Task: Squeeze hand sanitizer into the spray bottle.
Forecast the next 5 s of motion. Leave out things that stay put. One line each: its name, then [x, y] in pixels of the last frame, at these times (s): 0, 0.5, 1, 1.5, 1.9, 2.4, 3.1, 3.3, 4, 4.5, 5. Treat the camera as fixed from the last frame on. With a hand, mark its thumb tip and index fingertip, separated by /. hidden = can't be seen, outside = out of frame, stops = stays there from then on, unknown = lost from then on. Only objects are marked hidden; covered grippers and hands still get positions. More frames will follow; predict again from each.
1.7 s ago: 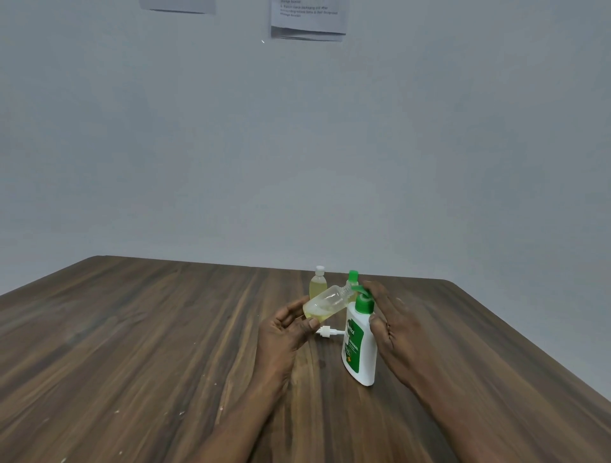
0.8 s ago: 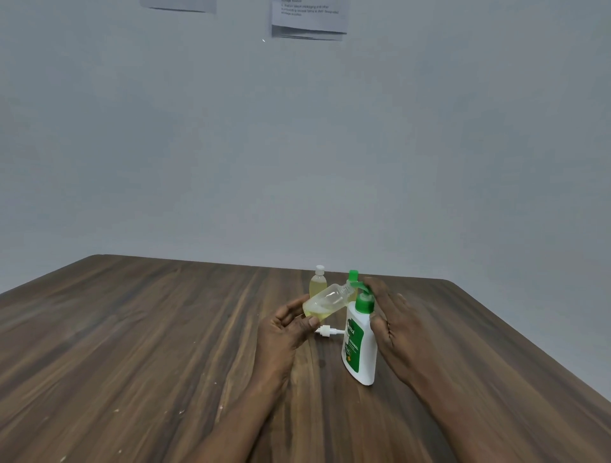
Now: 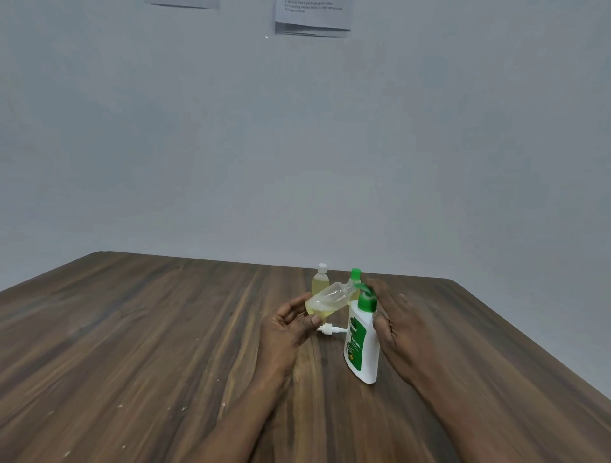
right hand: [382, 315]/[364, 282] [374, 311]/[368, 270] [363, 302]/[369, 271] [373, 301]/[369, 270] [375, 305]/[365, 272] [372, 312]/[366, 278] [372, 313]/[364, 279] [370, 312]/[367, 273] [371, 314]/[365, 274] [366, 311]/[367, 273] [366, 312]/[366, 276]

